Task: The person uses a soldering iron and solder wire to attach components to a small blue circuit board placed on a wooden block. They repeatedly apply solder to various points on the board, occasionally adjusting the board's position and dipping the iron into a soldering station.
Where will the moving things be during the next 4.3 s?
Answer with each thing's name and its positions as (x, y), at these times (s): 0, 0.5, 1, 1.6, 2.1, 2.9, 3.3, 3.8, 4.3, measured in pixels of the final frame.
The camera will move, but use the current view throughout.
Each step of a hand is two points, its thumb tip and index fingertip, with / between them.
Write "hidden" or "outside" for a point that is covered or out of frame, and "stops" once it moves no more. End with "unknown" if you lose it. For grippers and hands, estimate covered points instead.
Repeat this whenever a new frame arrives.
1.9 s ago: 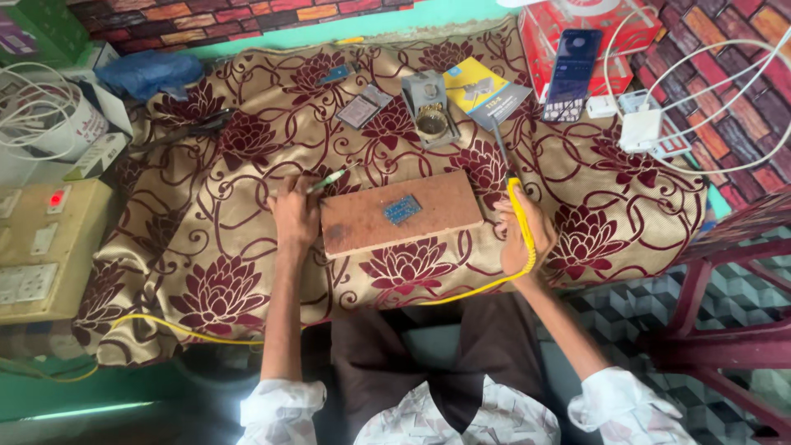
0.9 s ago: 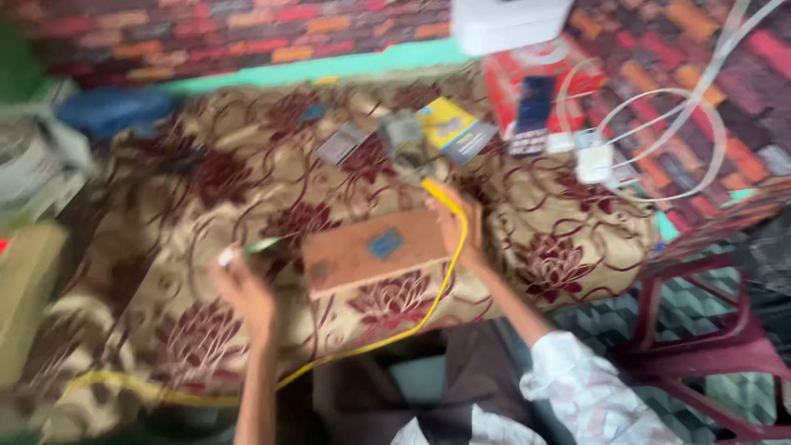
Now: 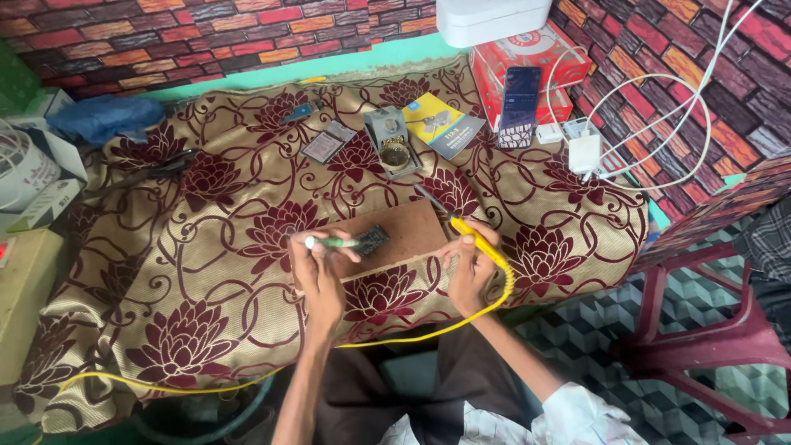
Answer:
yellow soldering iron: (461, 226) (445, 218) (435, 232) (440, 232) (445, 229) (446, 232) (434, 224) (402, 232) (390, 223)
green and white precision screwdriver: (334, 242) (327, 231) (351, 229) (353, 234) (351, 233) (341, 233) (286, 222) (304, 204) (304, 204)
left hand: (317, 242)/(330, 237) (304, 224)/(321, 222) (336, 225)/(349, 224) (339, 228)/(353, 227) (320, 221)/(339, 222) (320, 222)/(337, 223) (270, 257)/(301, 228) (398, 269)/(425, 237) (396, 260)/(405, 239)
right hand: (468, 237)/(465, 225) (445, 230)/(448, 214) (437, 244)/(437, 228) (443, 246)/(443, 230) (449, 242)/(449, 228) (451, 244)/(449, 231) (438, 243)/(435, 226) (413, 251)/(409, 236) (507, 126)/(543, 112)

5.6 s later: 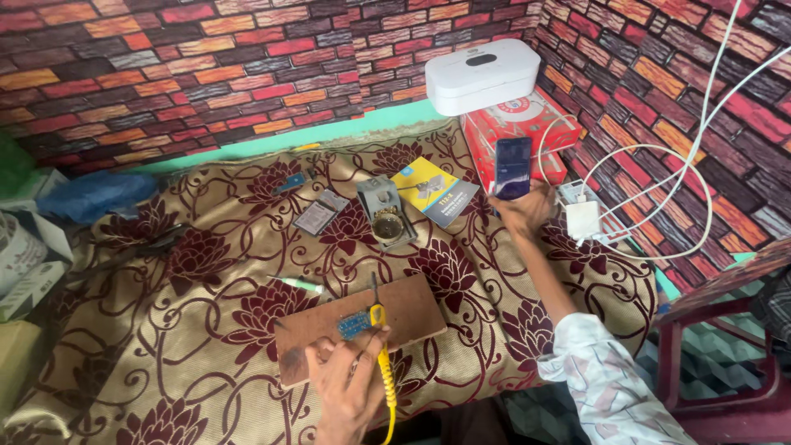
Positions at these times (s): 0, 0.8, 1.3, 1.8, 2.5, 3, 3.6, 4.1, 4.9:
yellow soldering iron: (377, 315) (339, 305) (325, 288) (333, 291) (349, 308) (341, 321) (369, 329) (427, 374) (468, 285)
left hand: (374, 355)/(379, 327) (341, 306)/(342, 291) (329, 289)/(336, 280) (338, 294)/(346, 280) (354, 315)/(362, 297) (348, 325)/(357, 307) (364, 339)/(385, 323) (439, 435)/(452, 404) (326, 308)/(302, 305)
right hand: (484, 192)/(521, 180) (695, 345)/(688, 305) (722, 346)/(707, 309) (728, 317)/(707, 289) (755, 240)/(726, 223) (775, 248)/(741, 237) outside (483, 409)/(505, 351) (466, 294)/(466, 278)

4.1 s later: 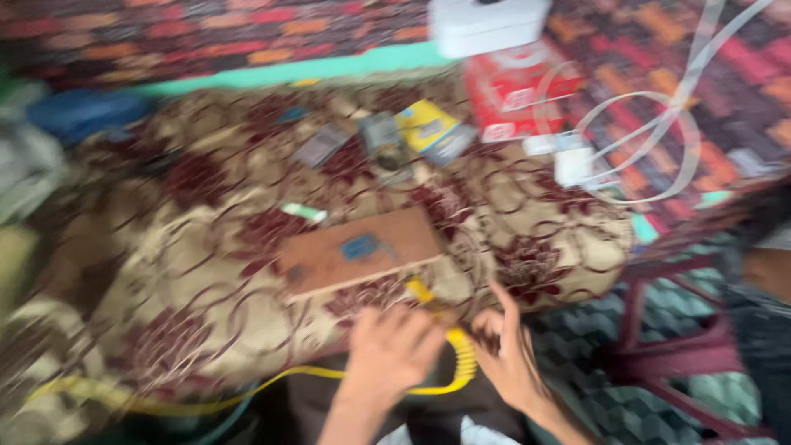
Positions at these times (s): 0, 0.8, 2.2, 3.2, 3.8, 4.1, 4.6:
yellow soldering iron: (423, 294) (462, 224) (451, 236) (452, 230) (453, 237) (460, 238) (454, 247)
green and white precision screwdriver: (303, 211) (303, 211) (311, 230) (310, 227) (317, 228) (298, 242) (315, 238)
left hand: (431, 347)/(446, 320) (322, 240)/(297, 239) (308, 236)/(303, 221) (306, 224)/(308, 211) (305, 227)/(314, 221) (285, 240)/(291, 230) (308, 235)/(320, 231)
right hand: (467, 339)/(491, 288) (460, 232)/(460, 218) (474, 228)/(452, 230) (472, 227)/(453, 220) (473, 230)/(454, 223) (484, 228)/(460, 227) (474, 235)/(455, 238)

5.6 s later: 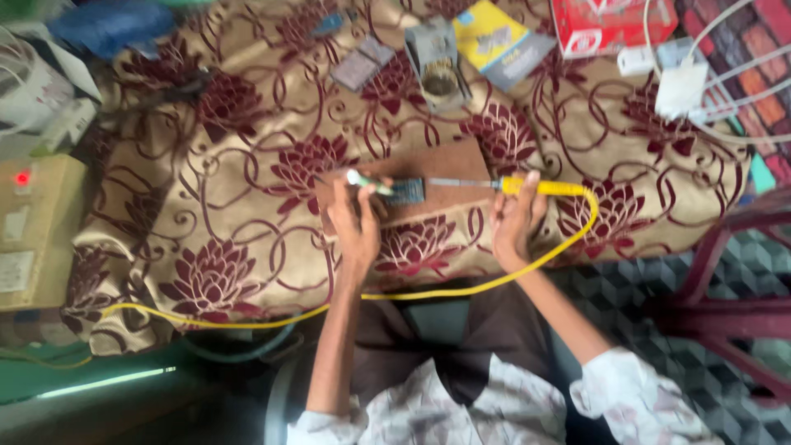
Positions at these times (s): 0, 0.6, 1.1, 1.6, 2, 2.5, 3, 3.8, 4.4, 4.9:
green and white precision screwdriver: (371, 184) (364, 189) (364, 197) (366, 193) (366, 193) (370, 195) (370, 197) (365, 197) stops
left hand: (364, 182)/(364, 174) (356, 194)/(353, 186) (359, 198)/(355, 192) (360, 198)/(357, 192) (363, 194)/(362, 187) (366, 197)/(367, 189) (368, 199)/(366, 190) (362, 199)/(359, 190) stops
right hand: (537, 177)/(515, 179) (537, 177)/(512, 182) (513, 176)/(503, 172) (541, 174)/(524, 178) (527, 178)/(513, 189) (528, 179)/(516, 191) (531, 179)/(523, 192) stops

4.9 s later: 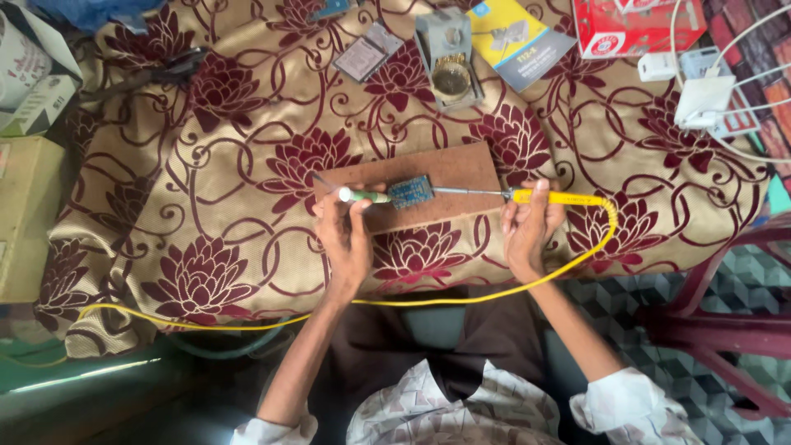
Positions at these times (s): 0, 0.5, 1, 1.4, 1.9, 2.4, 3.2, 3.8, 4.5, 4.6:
yellow soldering iron: (522, 195) (520, 195) (529, 187) (523, 196) (519, 198) (520, 196) (519, 195) (510, 183) (501, 85) (497, 87)
green and white precision screwdriver: (365, 195) (373, 185) (374, 184) (373, 187) (373, 189) (375, 187) (379, 184) (382, 173) (376, 169) (376, 170)
left hand: (362, 197)/(359, 191) (370, 188)/(370, 178) (368, 189)/(369, 179) (366, 194)/(366, 182) (367, 197)/(370, 194) (368, 196)/(372, 187) (371, 189)/(376, 182) (375, 185)/(380, 178) (370, 176)/(377, 173) (369, 179)/(375, 174)
right hand: (545, 183)/(528, 188) (544, 181)/(527, 188) (554, 177)/(534, 181) (546, 184)/(530, 189) (540, 183)/(527, 192) (539, 180)/(528, 189) (534, 180)/(526, 192) (509, 168)/(512, 184) (492, 85)/(492, 71) (485, 85)/(486, 71)

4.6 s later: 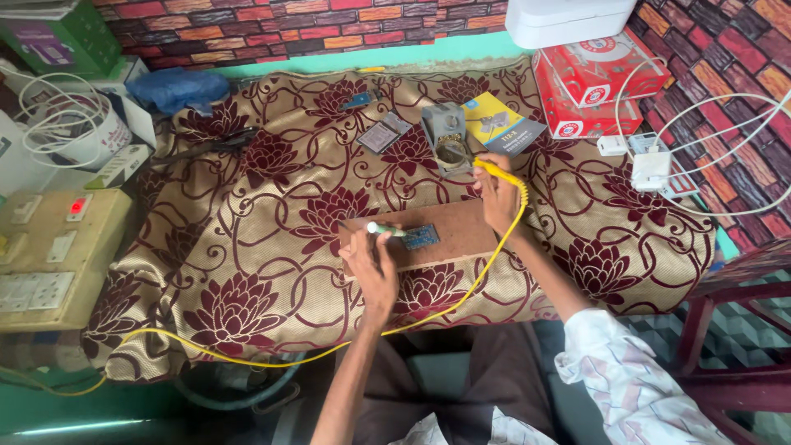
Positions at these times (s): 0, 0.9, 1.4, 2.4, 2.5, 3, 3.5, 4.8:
yellow soldering iron: (486, 166) (500, 188) (516, 237) (508, 245) stops
right hand: (477, 164)/(477, 153) (496, 193)/(502, 180) (534, 231)/(516, 233) (522, 235)/(512, 241) (523, 235)/(513, 240) (520, 232)/(510, 236) stops

